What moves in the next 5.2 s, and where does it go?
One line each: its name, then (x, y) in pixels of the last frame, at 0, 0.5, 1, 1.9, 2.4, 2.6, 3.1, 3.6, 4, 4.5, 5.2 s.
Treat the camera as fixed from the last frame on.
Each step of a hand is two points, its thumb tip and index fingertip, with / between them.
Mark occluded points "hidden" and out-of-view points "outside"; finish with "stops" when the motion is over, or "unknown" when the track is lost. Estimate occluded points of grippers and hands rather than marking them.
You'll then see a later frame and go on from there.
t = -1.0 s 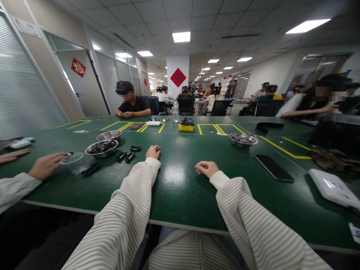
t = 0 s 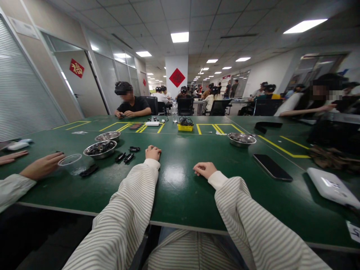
small black and silver metal part: hidden (154, 152) (163, 157) (182, 166) (185, 168) (189, 167) (190, 165) (190, 166) (189, 166) hidden hidden
left hand: (160, 153)/(161, 152) (194, 172)/(193, 170) (157, 155)/(158, 150) (185, 168)/(189, 163) (189, 171)/(189, 169) (191, 169)/(191, 167) (192, 168)/(192, 166) (193, 168)/(191, 166) (193, 168)/(191, 166) (193, 168)/(196, 165) (161, 153)/(162, 152)

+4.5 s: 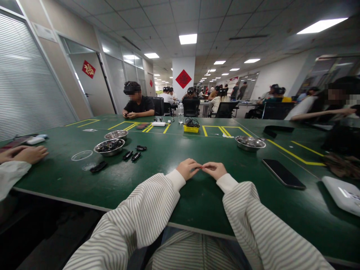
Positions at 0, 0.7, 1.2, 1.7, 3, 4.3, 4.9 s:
small orange-red plastic piece: hidden hidden (167, 152) hidden hidden (201, 166) (203, 166)
left hand: (200, 170)/(202, 167) (167, 153)/(168, 152) (163, 153)/(163, 149) (170, 154)/(170, 154) (174, 156)/(172, 155) (199, 170)/(199, 167) (200, 169)/(200, 166)

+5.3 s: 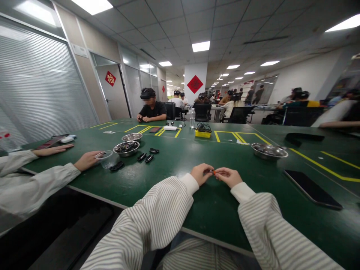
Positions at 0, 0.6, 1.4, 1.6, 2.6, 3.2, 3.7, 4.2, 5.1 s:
small black and silver metal part: (210, 171) (209, 172) hidden hidden (172, 156) (185, 161) (196, 167) (211, 176) (209, 172)
small orange-red plastic piece: (214, 173) (212, 173) (182, 158) (176, 155) (176, 155) (214, 181) (215, 181) (214, 177) (214, 173)
left hand: (212, 175)/(214, 171) (212, 175)/(213, 173) (176, 156)/(177, 155) (174, 155)/(174, 151) (214, 179)/(215, 174) (186, 162)/(187, 162) (209, 180)/(208, 176) (212, 177)/(212, 175) (210, 177)/(210, 174)

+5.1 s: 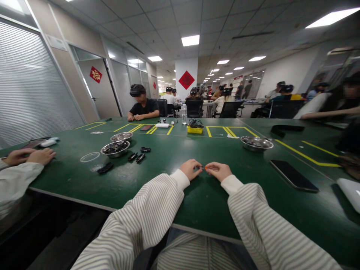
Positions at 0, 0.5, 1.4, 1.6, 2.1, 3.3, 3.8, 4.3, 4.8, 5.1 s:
left hand: (202, 172)/(201, 169) (203, 172)/(202, 169) (166, 152)/(167, 152) (166, 153)/(167, 150) (166, 153)/(168, 151) (169, 155)/(168, 155) (202, 174)/(201, 171) stops

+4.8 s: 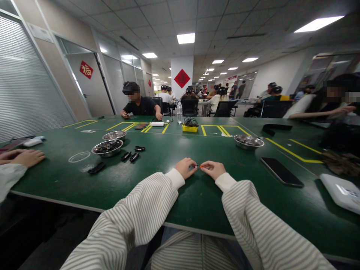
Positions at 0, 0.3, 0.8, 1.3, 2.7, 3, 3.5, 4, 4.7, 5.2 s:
small black and silver metal part: (195, 167) (196, 167) (196, 167) hidden hidden (158, 150) (158, 150) (167, 153) (195, 169) (195, 165)
left hand: (196, 170)/(196, 167) (197, 170)/(197, 168) (198, 170)/(197, 168) (196, 169)/(199, 166) (164, 151)/(165, 150) (180, 159)/(180, 159) (199, 166)/(197, 162) (167, 154)/(169, 154) (196, 171)/(197, 169) (197, 168)/(198, 165)

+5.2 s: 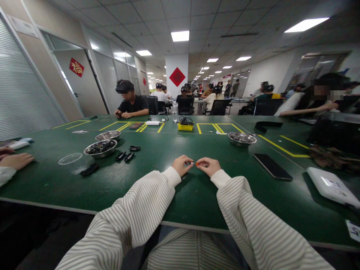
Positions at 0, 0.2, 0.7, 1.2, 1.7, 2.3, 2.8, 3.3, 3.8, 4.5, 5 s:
small black and silver metal part: (190, 163) (191, 165) (191, 164) (192, 164) (193, 164) hidden hidden hidden hidden (158, 151) (161, 151)
small orange-red plastic piece: (196, 164) (195, 165) (196, 164) (195, 165) (196, 166) hidden hidden hidden hidden (201, 176) (201, 176)
left hand: (193, 166)/(194, 163) (194, 168)/(195, 165) (194, 168)/(194, 165) (194, 167)/(194, 164) (194, 168)/(195, 164) (178, 154)/(178, 152) (163, 152)/(163, 152) (162, 152)/(162, 149) (162, 152)/(163, 148) (202, 178)/(206, 175) (162, 153)/(162, 150)
right hand: (197, 167)/(196, 164) (198, 166)/(196, 164) (198, 166)/(196, 163) (197, 167)/(197, 164) (198, 167)/(197, 165) (198, 167)/(195, 165) (198, 167)/(195, 167) (198, 167)/(195, 168) (198, 168)/(195, 168) (203, 162)/(199, 161) (203, 176)/(198, 173)

